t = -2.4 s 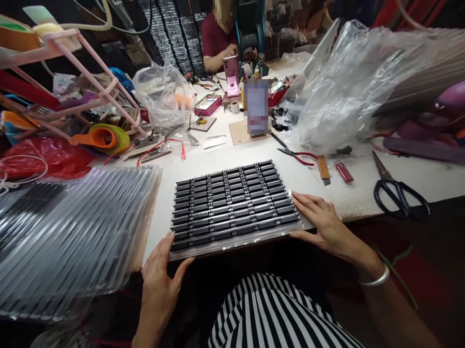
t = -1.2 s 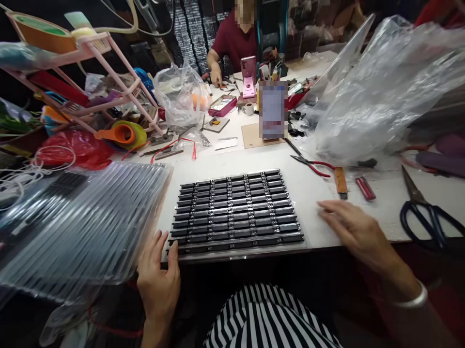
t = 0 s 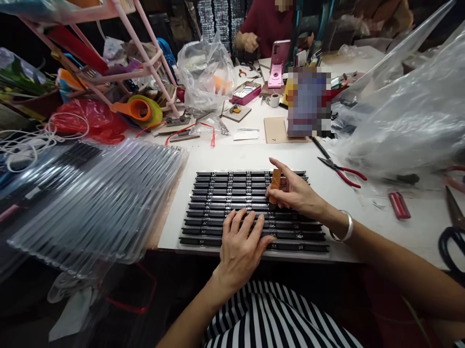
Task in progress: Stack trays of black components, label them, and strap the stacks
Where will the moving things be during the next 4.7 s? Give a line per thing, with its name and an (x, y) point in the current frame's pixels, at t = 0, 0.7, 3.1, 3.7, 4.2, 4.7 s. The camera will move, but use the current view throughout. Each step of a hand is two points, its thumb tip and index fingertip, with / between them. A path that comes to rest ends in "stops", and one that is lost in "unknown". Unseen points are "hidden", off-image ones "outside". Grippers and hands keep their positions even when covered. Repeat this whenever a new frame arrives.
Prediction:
tray of black components: (251, 210) (252, 209) (257, 216) (258, 217) stops
orange-handled flat tool: (275, 186) (274, 189) (357, 193) (356, 200) stops
clear ribbed plastic tray lid: (109, 208) (109, 208) (193, 181) (259, 214) (257, 219) (258, 218)
left hand: (271, 235)/(266, 217) (269, 233)/(266, 217) (131, 237)/(118, 213) (186, 209)/(187, 196) (186, 207)/(188, 195) (186, 207)/(193, 191)
right hand: (269, 192)/(269, 160) (269, 192)/(265, 165) (374, 198)/(368, 176) (322, 205)/(318, 191) (313, 204)/(305, 188) (312, 210)/(304, 191)

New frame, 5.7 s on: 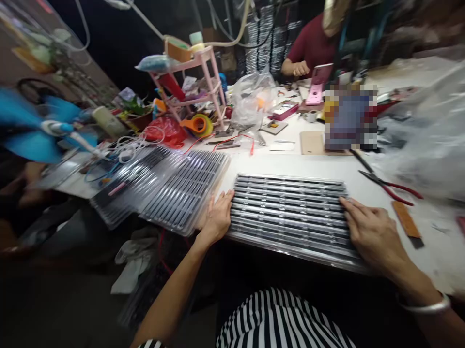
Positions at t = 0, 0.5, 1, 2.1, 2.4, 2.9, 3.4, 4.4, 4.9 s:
tray of black components: (292, 217) (326, 261) outside outside outside outside outside outside hidden
clear ribbed plastic tray lid: (292, 215) (323, 257) outside outside outside outside outside outside hidden
left hand: (228, 204)/(233, 192) (264, 199)/(263, 187) outside/(384, 315) outside outside outside outside outside (371, 320)/(366, 312)
right hand: (344, 211)/(338, 198) outside/(458, 318) outside outside outside outside unknown

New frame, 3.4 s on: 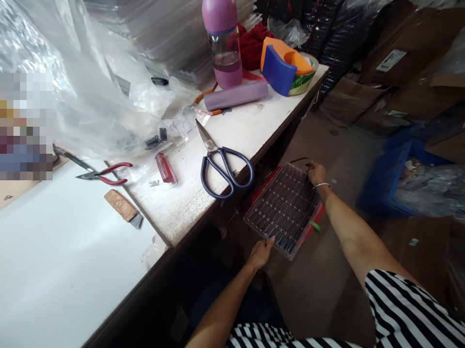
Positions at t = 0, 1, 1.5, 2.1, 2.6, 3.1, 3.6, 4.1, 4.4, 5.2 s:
tray of black components: hidden hidden hidden hidden hidden outside outside outside (42, 342) outside
left hand: (273, 236)/(272, 247) (272, 239)/(265, 236) outside unknown

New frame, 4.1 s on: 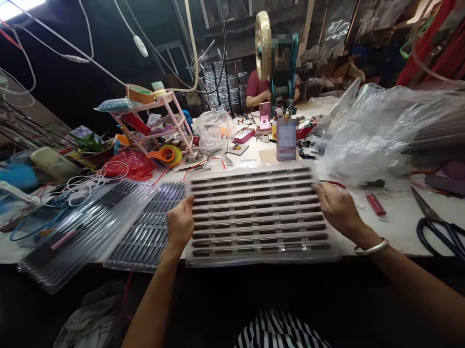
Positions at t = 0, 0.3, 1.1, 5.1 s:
tray of black components: (256, 215) (267, 226) (257, 216) (265, 213)
clear ribbed plastic tray lid: (256, 213) (268, 225) (259, 214) (398, 191)
left hand: (191, 199)/(195, 206) (210, 216)/(207, 207) (207, 222)/(209, 211) unknown
right hand: (315, 187)/(313, 192) (310, 208)/(312, 204) (299, 214)/(307, 195) (427, 247)/(432, 230)

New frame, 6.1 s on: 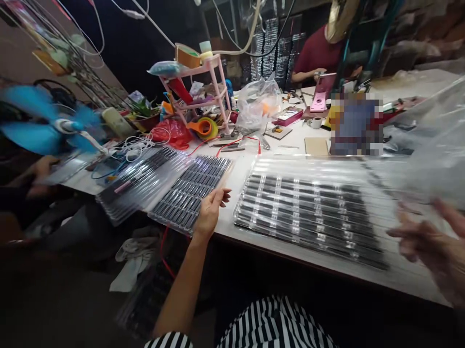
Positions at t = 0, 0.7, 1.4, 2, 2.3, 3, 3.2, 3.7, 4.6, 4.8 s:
tray of black components: (305, 215) (299, 211) (305, 257) (298, 212) (298, 216) (297, 212) (297, 212) (297, 212) (293, 212) (292, 212)
clear ribbed plastic tray lid: (320, 211) (299, 210) (306, 254) hidden hidden hidden hidden hidden hidden hidden
clear ribbed plastic tray lid: hidden hidden hidden (295, 210) (296, 215) (276, 188) (195, 168) (194, 175) (192, 186) (192, 186)
left hand: (223, 191)/(230, 192) (250, 207)/(247, 192) (228, 238)/(238, 225) (240, 178)/(239, 189) (243, 193)/(237, 194) (216, 203)/(203, 188) (179, 207)/(159, 195) unknown
right hand: (401, 220)/(417, 197) (371, 213)/(356, 200) (402, 287)/(384, 257) (366, 203)/(371, 222) (357, 215)/(366, 221) (385, 228)/(384, 201) (398, 231)/(391, 210) (382, 234)/(372, 218) (372, 232)/(369, 217) (374, 233)/(369, 217)

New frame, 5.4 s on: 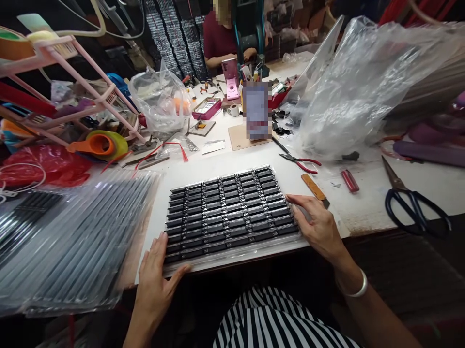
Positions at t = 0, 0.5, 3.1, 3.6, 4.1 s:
clear ribbed plastic tray lid: (22, 227) (22, 227) outside outside (112, 205)
left hand: (186, 261)/(165, 233) (186, 261)/(165, 233) outside outside (28, 307)/(28, 286)

